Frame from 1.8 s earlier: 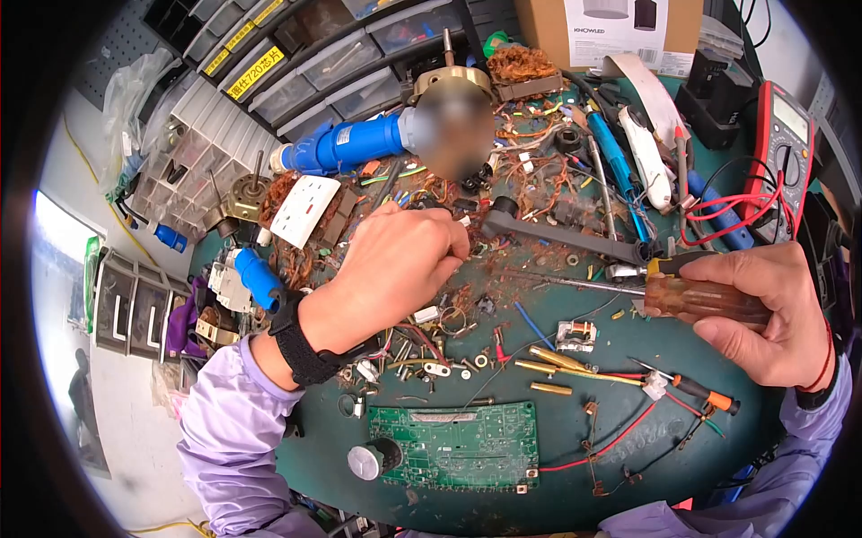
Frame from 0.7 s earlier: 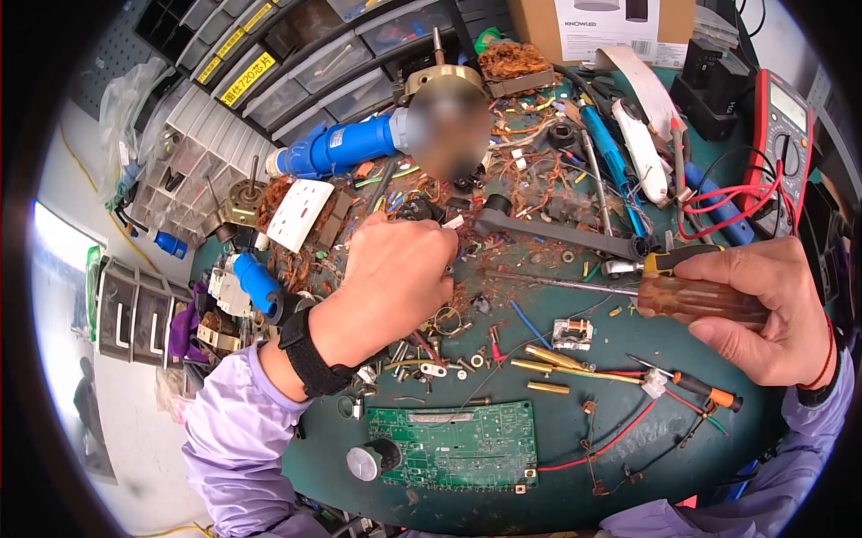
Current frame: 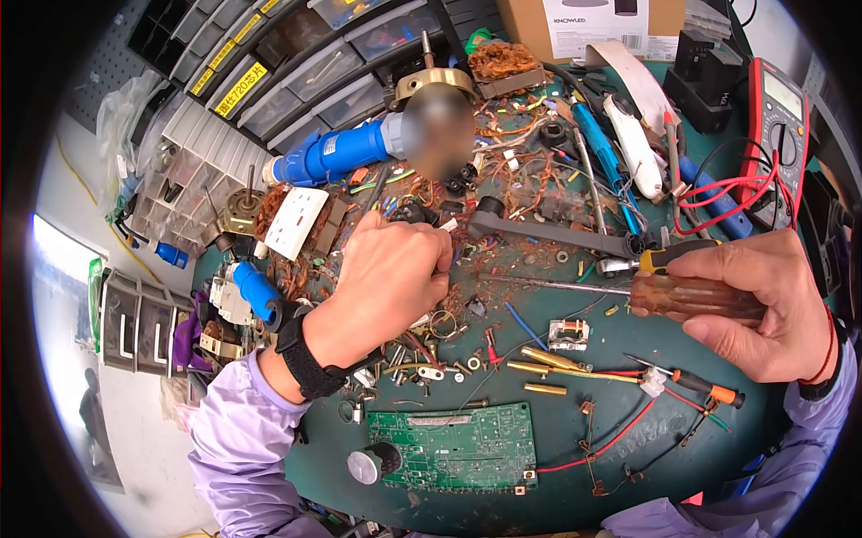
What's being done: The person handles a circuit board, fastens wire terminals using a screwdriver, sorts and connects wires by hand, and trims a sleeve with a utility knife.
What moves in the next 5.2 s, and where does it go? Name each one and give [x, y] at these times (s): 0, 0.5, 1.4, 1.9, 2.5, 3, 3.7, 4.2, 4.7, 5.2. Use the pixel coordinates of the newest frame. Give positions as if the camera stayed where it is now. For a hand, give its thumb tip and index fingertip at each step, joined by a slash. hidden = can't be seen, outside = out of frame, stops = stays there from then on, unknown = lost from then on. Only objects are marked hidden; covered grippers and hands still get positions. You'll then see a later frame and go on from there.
large screwdriver with amber handle: [641, 295] [645, 296] [649, 295] [649, 282] [652, 270] [650, 272] [650, 275] [650, 277] [644, 283] [644, 285]
left hand: [431, 276]/[434, 267] [425, 275]/[422, 270] [446, 288]/[448, 279] [453, 285]/[461, 270] [452, 289]/[468, 273] [449, 286]/[458, 275] [450, 288]/[463, 276] [442, 282]/[446, 264] [441, 290]/[445, 274] [446, 286]/[443, 276]
right hand: [688, 341]/[685, 271] [695, 344]/[693, 271] [696, 346]/[696, 273] [695, 322]/[691, 270] [701, 309]/[696, 261] [698, 313]/[696, 256] [698, 311]/[693, 264] [699, 317]/[694, 261] [690, 321]/[688, 264] [691, 319]/[687, 266]

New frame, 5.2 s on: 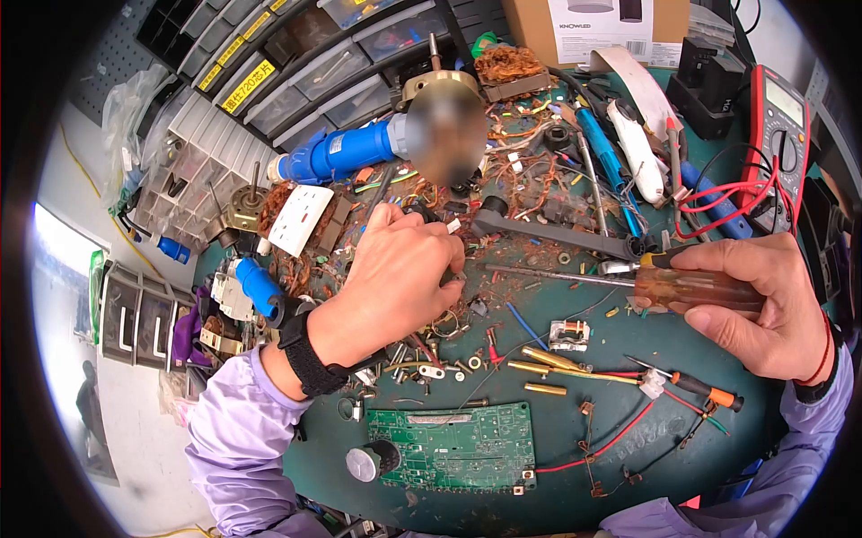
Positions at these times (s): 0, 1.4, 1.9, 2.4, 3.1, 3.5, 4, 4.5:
large screwdriver with amber handle: [644, 285] [645, 284] [645, 285] [651, 273] [704, 327] [678, 330] [532, 353] [532, 353]
small square metal terminal nut: hidden [461, 252] [446, 244] [444, 251] [383, 285] [334, 309] [288, 331] [274, 330]
left hand: [448, 286]/[446, 276] [449, 253]/[447, 251] [435, 241]/[443, 243] [437, 249]/[444, 244] [376, 290]/[372, 287] [327, 318]/[308, 313] [285, 336]/[268, 331] [272, 354]/[273, 307]
right hand: [690, 319]/[687, 267] [693, 312]/[684, 270] [689, 315]/[685, 274] [695, 307]/[692, 255] [740, 360]/[744, 321] [721, 361]/[732, 328] [543, 394]/[525, 395] [494, 410]/[491, 406]

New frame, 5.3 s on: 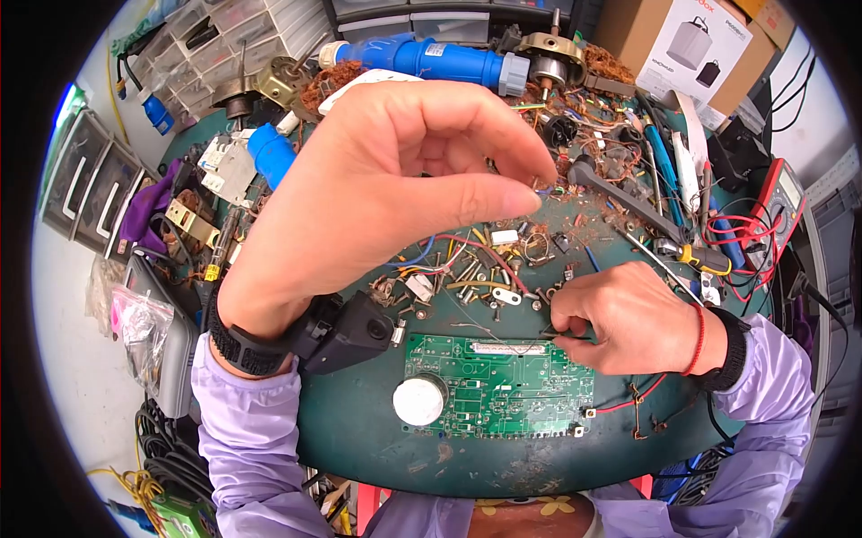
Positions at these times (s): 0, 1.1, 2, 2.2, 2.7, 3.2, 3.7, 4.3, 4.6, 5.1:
small square metal terminal nut: [543, 194] [545, 198] [539, 220] [541, 221] [551, 227] [566, 227] [566, 210] [575, 214] [568, 207] [553, 200]
long thin metal screw: [550, 335] [559, 255] [548, 236] [547, 235] [549, 233] [563, 226] [569, 212] [574, 213] [575, 213] [551, 213]
left hand: [515, 215]/[529, 168] [528, 223]/[536, 172] [525, 236]/[545, 192] [527, 242]/[548, 195] [530, 241]/[553, 199] [542, 234]/[568, 206] [545, 220]/[572, 178] [556, 227]/[576, 191] [555, 229]/[569, 188] [533, 218]/[556, 170]
right hand: [576, 341]/[580, 331] [583, 271]/[577, 249] [602, 265]/[602, 245] [598, 264]/[601, 241] [593, 242]/[586, 238] [609, 231]/[594, 223] [608, 198]/[584, 193] [608, 197]/[580, 218] [618, 199]/[582, 204] [600, 241]/[620, 212]

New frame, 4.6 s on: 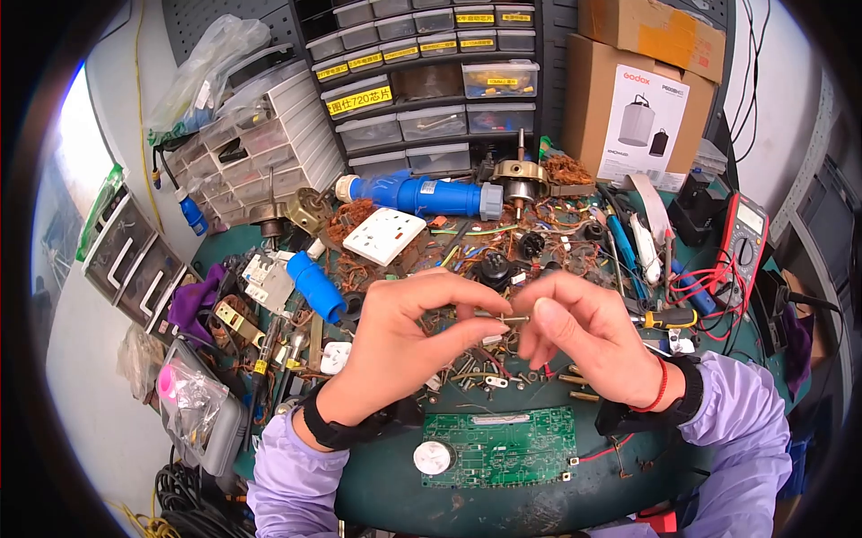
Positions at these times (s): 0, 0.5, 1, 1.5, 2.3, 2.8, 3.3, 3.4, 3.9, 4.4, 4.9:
small square metal terminal nut: [502, 319] [494, 315] [502, 322] [518, 330] [521, 329] [523, 332] [518, 324] [513, 319] [513, 323] [500, 321] [503, 319]
left hand: [497, 332]/[501, 308] [484, 328]/[494, 299] [493, 330]/[499, 308] [507, 341]/[523, 298] [507, 342]/[519, 302] [510, 343]/[523, 304] [504, 339]/[515, 303] [499, 331]/[509, 301] [501, 333]/[512, 305] [493, 331]/[499, 304] [496, 331]/[502, 305]
right hand: [527, 310]/[515, 314] [519, 335]/[530, 317] [526, 337]/[537, 321] [528, 318]/[525, 343] [529, 324]/[518, 336] [537, 316]/[529, 339] [539, 312]/[523, 340] [543, 307]/[526, 335] [531, 328]/[522, 336] [528, 327]/[520, 343] [529, 336]/[526, 332]

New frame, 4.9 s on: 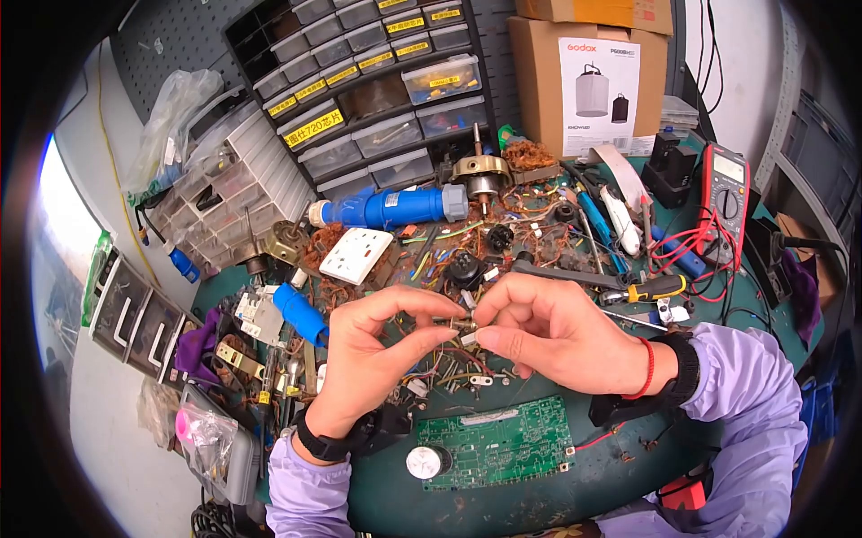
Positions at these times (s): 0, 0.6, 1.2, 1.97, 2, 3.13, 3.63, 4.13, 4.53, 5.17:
small square metal terminal nut: [455, 323] [462, 325] [462, 321] [463, 322] [463, 323] [464, 326] [459, 330] [455, 333] [449, 354] hidden
long thin metal screw: [465, 323] [468, 327] [464, 323] [466, 325] [467, 326] [470, 328] [467, 331] [486, 367] [500, 382] [493, 389]
right hand: [479, 337]/[481, 332] [470, 329]/[475, 341] [467, 300]/[473, 336] [467, 305]/[474, 337] [466, 306]/[474, 337] [469, 311]/[475, 339] [469, 324]/[476, 342] [495, 368]/[506, 364] [515, 381]/[519, 375] [506, 386]/[512, 384]

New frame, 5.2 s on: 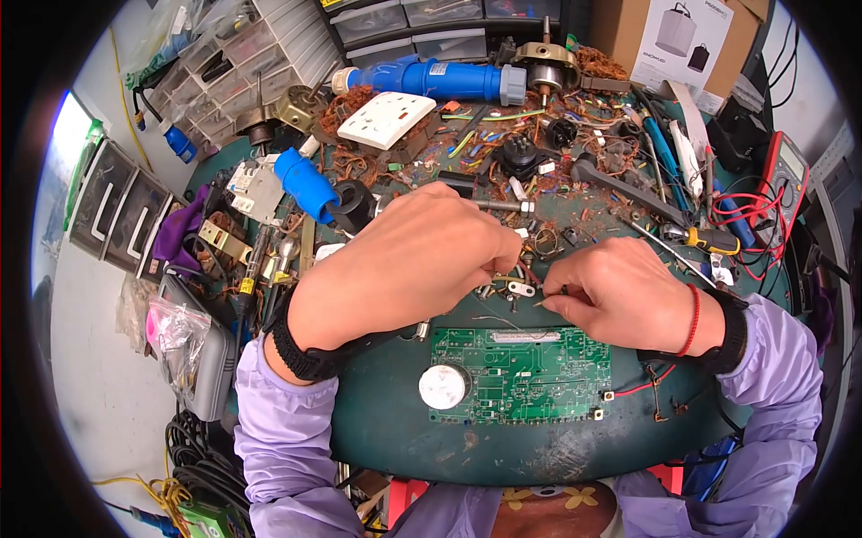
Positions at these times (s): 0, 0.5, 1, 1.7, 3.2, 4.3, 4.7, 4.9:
right hand: [558, 303]/[563, 302] [558, 305]/[566, 302] [529, 300]/[535, 295] [527, 302]/[518, 295] [568, 313]/[561, 308] [571, 302]/[564, 297] [579, 328]/[578, 326] [579, 327]/[580, 324]

